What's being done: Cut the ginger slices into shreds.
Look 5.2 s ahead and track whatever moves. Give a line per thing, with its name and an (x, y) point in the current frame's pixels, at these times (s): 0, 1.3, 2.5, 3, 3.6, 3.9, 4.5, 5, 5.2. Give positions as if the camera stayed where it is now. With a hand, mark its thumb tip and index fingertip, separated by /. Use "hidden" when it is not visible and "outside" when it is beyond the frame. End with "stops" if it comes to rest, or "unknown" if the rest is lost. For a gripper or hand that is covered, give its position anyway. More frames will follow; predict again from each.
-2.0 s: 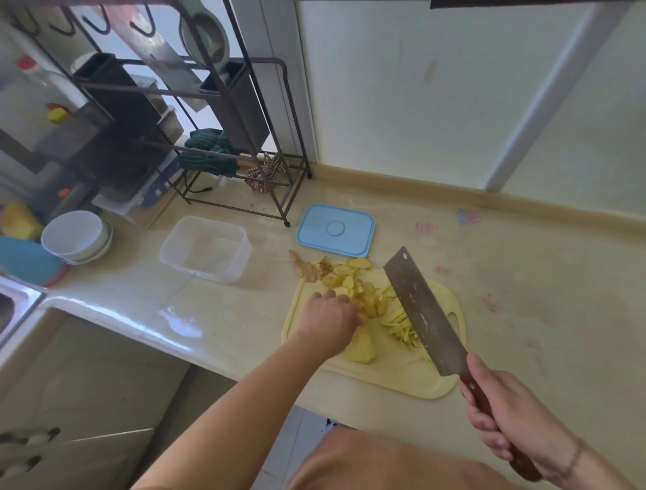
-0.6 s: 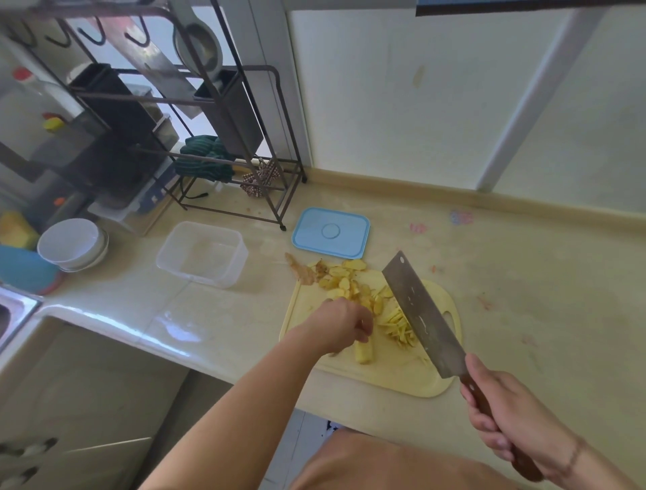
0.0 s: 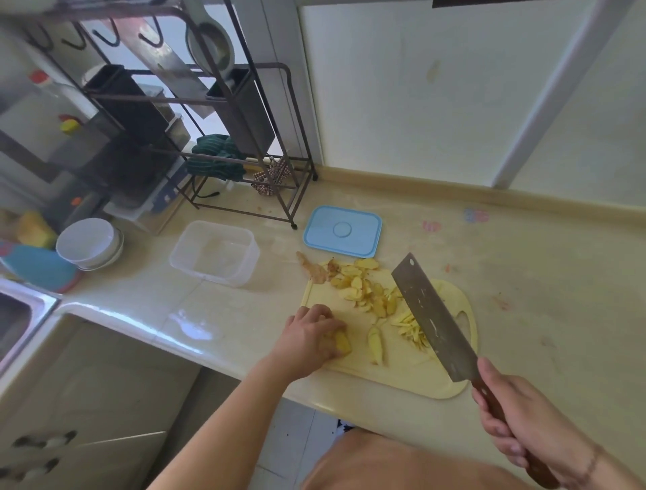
cleaver with wooden handle: (449, 341) (452, 341) (449, 339) (449, 339) (410, 370) (406, 359) (403, 346) (406, 348) (407, 352)
stack of ginger slices: (376, 346) (378, 342) (355, 349) (355, 349) (361, 349) (369, 348) (375, 357) stops
ginger slice: (342, 343) (331, 330) (336, 332) (339, 300) hidden hidden hidden hidden hidden
left hand: (343, 350)/(346, 321) (377, 342)/(383, 324) (337, 334)/(338, 319) (344, 308)/(338, 293) (349, 344)/(348, 335) (358, 345)/(352, 336) (368, 349)/(365, 347) stops
right hand: (475, 365)/(485, 408) (479, 364)/(486, 408) (473, 360)/(485, 405) (471, 358)/(482, 405) (432, 387)/(451, 431) (431, 369)/(455, 408) (433, 346)/(424, 358) (446, 354)/(427, 365) (431, 348)/(449, 398)

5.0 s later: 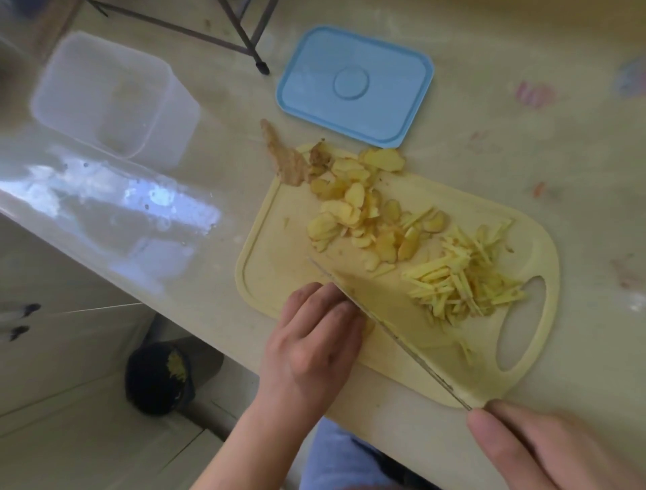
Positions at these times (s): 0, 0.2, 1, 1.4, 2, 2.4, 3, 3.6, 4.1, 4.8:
cleaver with wooden handle: (416, 357) (416, 357) (396, 335) (399, 336) hidden hidden (407, 345) (399, 338) (394, 341) (401, 352)
right hand: (524, 463)/(449, 377) (478, 408)/(474, 447) (456, 382)/(468, 428) (482, 402)/(455, 388) unknown

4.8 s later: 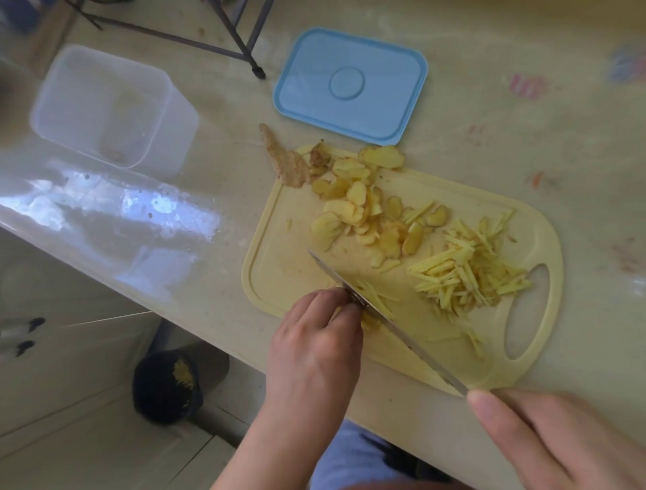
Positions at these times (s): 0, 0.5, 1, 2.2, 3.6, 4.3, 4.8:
cleaver with wooden handle: (412, 345) (408, 343) (401, 339) (401, 342) (396, 338) (389, 341) (394, 350)
right hand: (476, 374)/(486, 440) (460, 381)/(485, 446) (459, 377)/(466, 417) (498, 419)/(464, 402) (477, 397)/(457, 397) (454, 397)/(477, 432) (480, 431)/(456, 417)

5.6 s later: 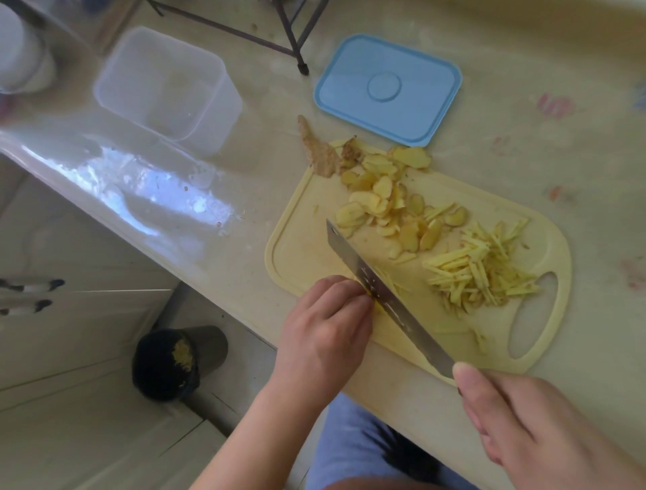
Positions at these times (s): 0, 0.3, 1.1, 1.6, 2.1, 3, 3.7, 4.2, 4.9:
cleaver with wooden handle: (408, 321) (408, 319) (408, 323) (402, 322) (393, 319) (389, 309) (404, 310) (405, 292) (373, 312)
right hand: (469, 380)/(478, 400) (470, 369)/(472, 392) (468, 382)/(470, 395) (463, 378)/(463, 395) (450, 371)/(458, 392) (439, 353)/(466, 408) (456, 364)/(487, 405) (451, 340)/(482, 386) (423, 362)/(454, 411)

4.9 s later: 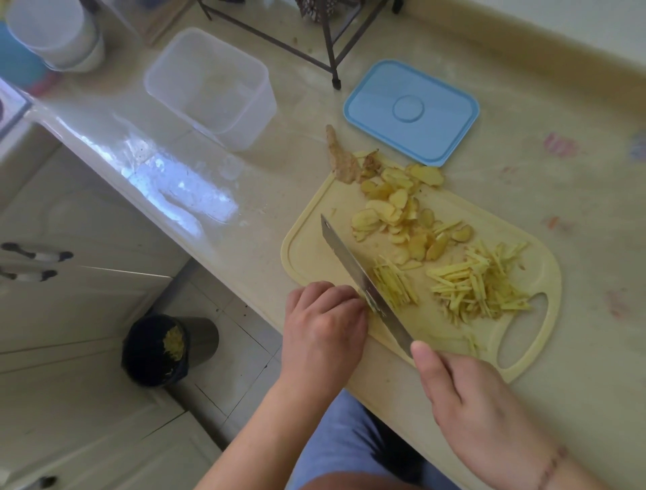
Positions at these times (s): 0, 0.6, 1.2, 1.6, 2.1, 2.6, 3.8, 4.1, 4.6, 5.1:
cleaver with wooden handle: (382, 307) (375, 319) (406, 320) (559, 347) (572, 345) (557, 314) (504, 364) (497, 356) (434, 387) (502, 387)
stack of ginger slices: (394, 284) (394, 284) (409, 286) (414, 286) (464, 293) hidden hidden hidden hidden hidden
left hand: (360, 304)/(363, 306) (354, 309)/(360, 309) (323, 288)/(333, 278) (388, 302)/(408, 263) (437, 273)/(467, 266) (523, 209)/(586, 269) (471, 290)/(485, 297) (473, 261)/(509, 268) (400, 200)/(426, 188) (450, 243)/(471, 222)
right hand: (425, 352)/(445, 404) (419, 367)/(446, 418) (458, 361)/(470, 420) (609, 404)/(586, 477) (619, 402)/(561, 464) (612, 365)/(548, 438) (533, 461)/(518, 392) (537, 471)/(525, 405) (484, 420)/outside (546, 432)/outside

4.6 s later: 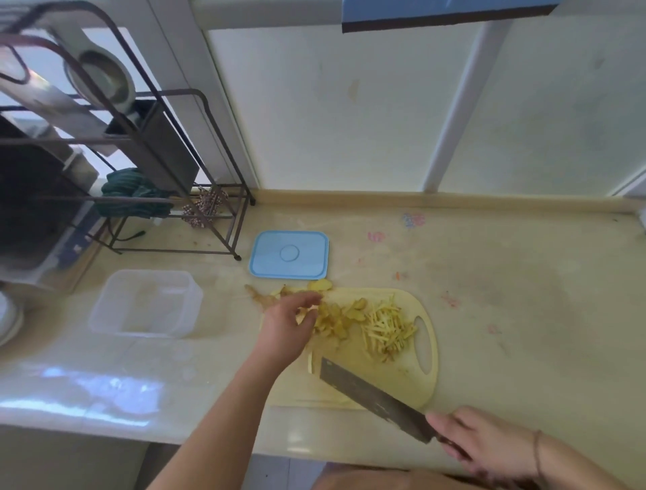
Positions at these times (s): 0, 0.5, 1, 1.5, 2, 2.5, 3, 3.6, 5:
cleaver with wooden handle: (392, 409) (422, 383) (433, 386) (413, 367) (411, 363) (391, 366) (387, 363) stops
small round ginger slice: hidden hidden (335, 318) (329, 383) stops
oval ginger slice: hidden hidden hidden hidden (297, 336) (289, 360) (289, 359) (304, 365) (314, 382)
left hand: (313, 310)/(323, 297) (355, 318)/(358, 299) (336, 317)/(339, 314) (300, 330)/(301, 318) (293, 327)/(288, 328) (275, 373)/(276, 348) (274, 364)/(279, 352) (297, 374)/(303, 357) (290, 361)/(287, 359)
right hand: (422, 407)/(454, 448) (450, 391)/(480, 435) (470, 404)/(493, 453) (445, 391)/(463, 429) (441, 392)/(459, 427) (420, 391)/(444, 421) (413, 387)/(438, 423) (409, 383)/(436, 419) (408, 382)/(435, 416)

